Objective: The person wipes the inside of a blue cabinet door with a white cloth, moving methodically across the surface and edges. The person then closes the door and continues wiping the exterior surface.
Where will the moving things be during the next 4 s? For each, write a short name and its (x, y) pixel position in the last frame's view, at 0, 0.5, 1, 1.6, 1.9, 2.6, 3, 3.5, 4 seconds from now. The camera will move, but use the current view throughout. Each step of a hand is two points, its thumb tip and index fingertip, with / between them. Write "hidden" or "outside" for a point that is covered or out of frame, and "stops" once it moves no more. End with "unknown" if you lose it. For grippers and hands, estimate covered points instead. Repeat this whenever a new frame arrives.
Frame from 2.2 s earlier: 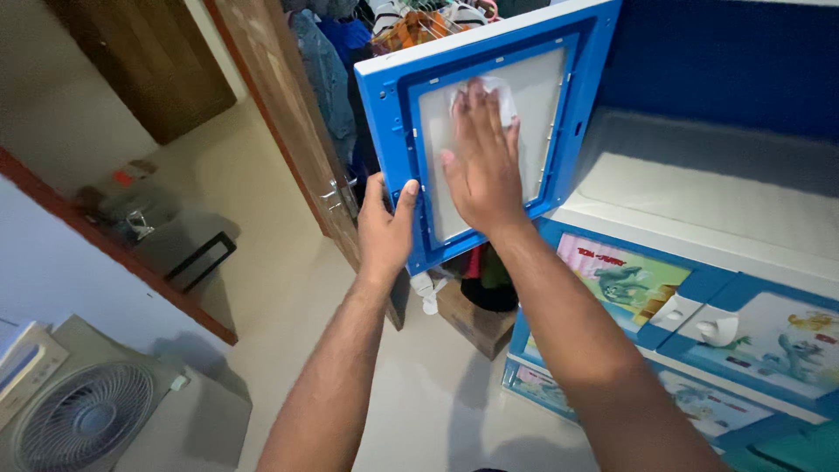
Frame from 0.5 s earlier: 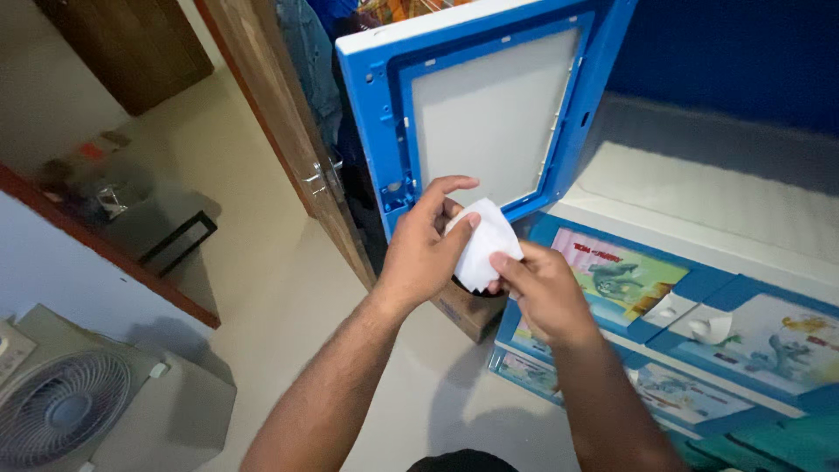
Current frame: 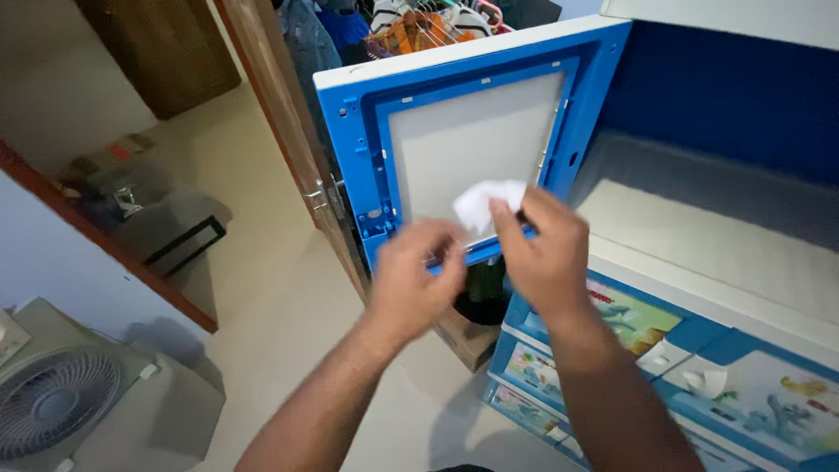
white cloth: (486, 203) (446, 88) (518, 62) (494, 71) (526, 59) (569, 55) (391, 99) (440, 82) (581, 51)
blue cabinet door with white panel: (472, 151) (469, 154) (467, 160) (462, 164) stops
left hand: (458, 246)/(455, 226) (356, 110)/(327, 78) (349, 111)/(323, 74) (350, 110)/(320, 75) (350, 111)/(322, 74) stops
right hand: (496, 205)/(489, 193) (457, 106)/(456, 103) (511, 91)/(504, 76) (508, 100)/(495, 73) (511, 97)/(516, 76) (556, 99)/(560, 64) (420, 147)/(397, 104) (444, 144)/(434, 93) (567, 97)/(566, 52)

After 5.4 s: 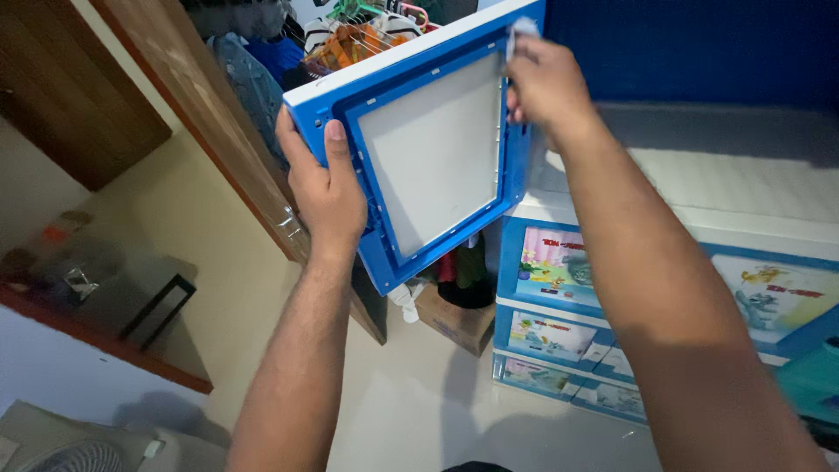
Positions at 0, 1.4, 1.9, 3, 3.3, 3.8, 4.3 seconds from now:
white cloth: (522, 34) (345, 111) (351, 152) (340, 120) (341, 117) (374, 149) (367, 189)
left hand: (330, 129)/(290, 101) (307, 134)/(290, 98) (304, 134)/(290, 99) (305, 130)/(290, 98) (305, 131)/(289, 96) (307, 136)/(293, 96) (316, 150)/(296, 108)
right hand: (514, 58)/(506, 62) (362, 129)/(344, 108) (355, 187)/(338, 145) (356, 138)/(329, 102) (354, 138)/(332, 97) (385, 168)/(371, 152) (369, 214)/(362, 185)

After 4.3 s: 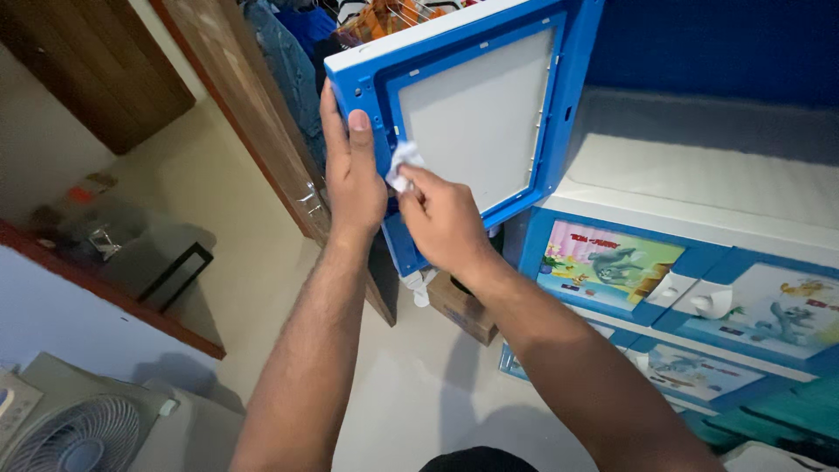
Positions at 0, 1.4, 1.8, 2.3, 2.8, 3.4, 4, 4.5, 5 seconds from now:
white cloth: (402, 165) (438, 213) (431, 210) (426, 221) (425, 218) (427, 230) (433, 241) (424, 256) (421, 247)
left hand: (356, 119)/(335, 75) (405, 205)/(376, 168) (419, 224)/(379, 179) (404, 234)/(381, 185) (400, 235)/(384, 188) (397, 231)/(380, 185) stops
right hand: (402, 192)/(397, 162) (446, 218)/(439, 210) (426, 218)/(422, 203) (442, 236)/(431, 218) (420, 245)/(415, 225) (419, 253)/(415, 228) (440, 248)/(442, 245) (419, 273)/(416, 244) (418, 276)/(414, 245)

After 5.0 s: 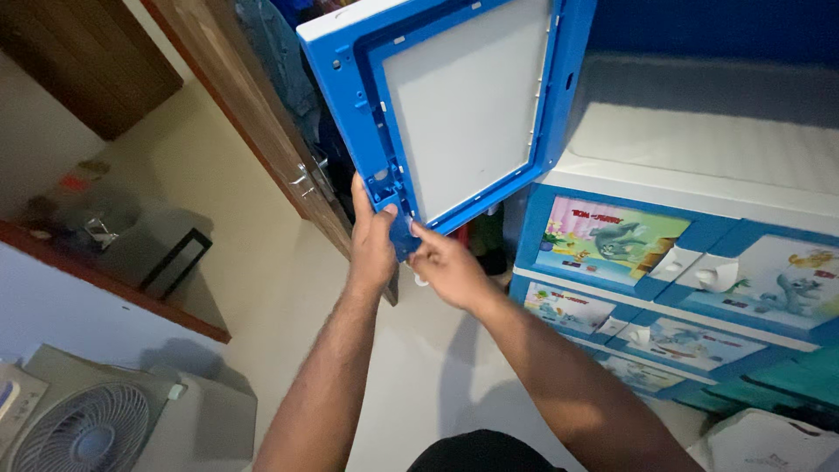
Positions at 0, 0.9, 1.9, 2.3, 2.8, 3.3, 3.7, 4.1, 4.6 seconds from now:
white cloth: (414, 228) (421, 222) (436, 235) (459, 237) (450, 254) (453, 264) (436, 232) (412, 234) (398, 211)
left hand: (389, 208)/(365, 161) (389, 210)/(367, 162) (391, 205)/(365, 161) (414, 229)/(381, 194) (440, 277)/(430, 260) (446, 269)/(453, 269) (398, 236)/(368, 211) (387, 222)/(374, 201) (387, 221)/(373, 200)
right hand: (412, 259)/(407, 227) (414, 224)/(425, 204) (438, 231)/(443, 221) (461, 231)/(472, 229) (457, 259)/(455, 256) (459, 269)/(456, 267) (444, 245)/(444, 240) (413, 241)/(415, 234) (405, 225)/(400, 208)

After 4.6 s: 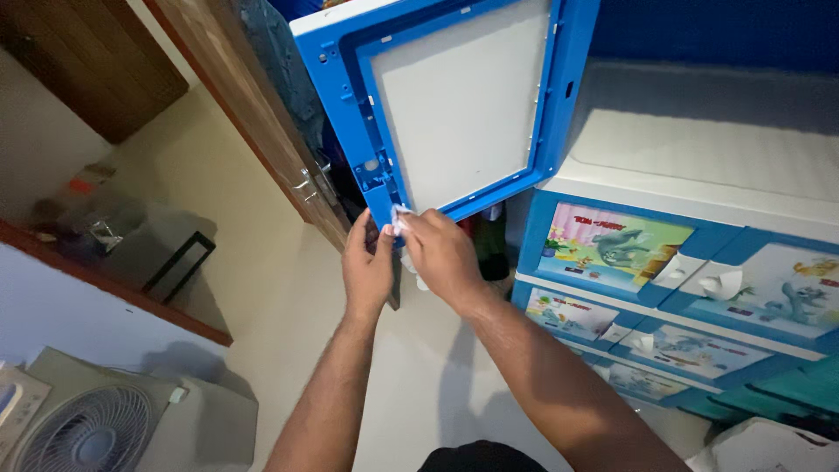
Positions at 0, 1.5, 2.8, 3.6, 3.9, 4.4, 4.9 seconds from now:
white cloth: (400, 219) (449, 224) (497, 201) (522, 188) (450, 226) (527, 188) (445, 234)
right hand: (407, 234)/(402, 216) (458, 250)/(451, 222) (507, 234)/(502, 197) (522, 216)/(513, 186) (460, 247)/(441, 222) (527, 222)/(519, 187) (473, 263)/(453, 226)

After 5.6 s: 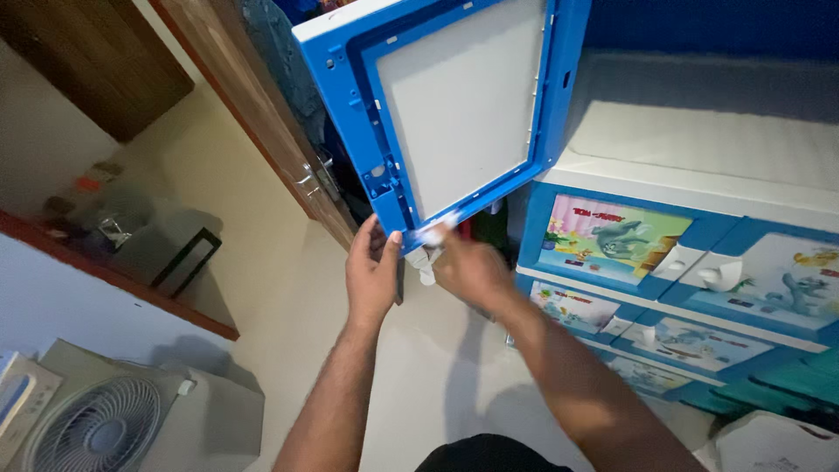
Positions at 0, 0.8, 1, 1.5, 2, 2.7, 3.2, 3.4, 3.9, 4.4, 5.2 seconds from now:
white cloth: (434, 231) (530, 173) (536, 162) (537, 162) (550, 137) (545, 127) (548, 120) (552, 101) (568, 35) (562, 37) outside
left hand: (397, 234)/(381, 212) (395, 230)/(381, 211) (394, 212)/(380, 194) (394, 187)/(381, 180) stops
right hand: (449, 263)/(440, 221) (528, 201)/(531, 162) (529, 184)/(535, 152) (533, 181)/(533, 152) (542, 156)/(541, 133) (533, 150)/(536, 117) (539, 145)/(540, 115) (542, 133)/(542, 98) (552, 67)/(551, 35) (542, 70)/(541, 28) (556, 1)/outside

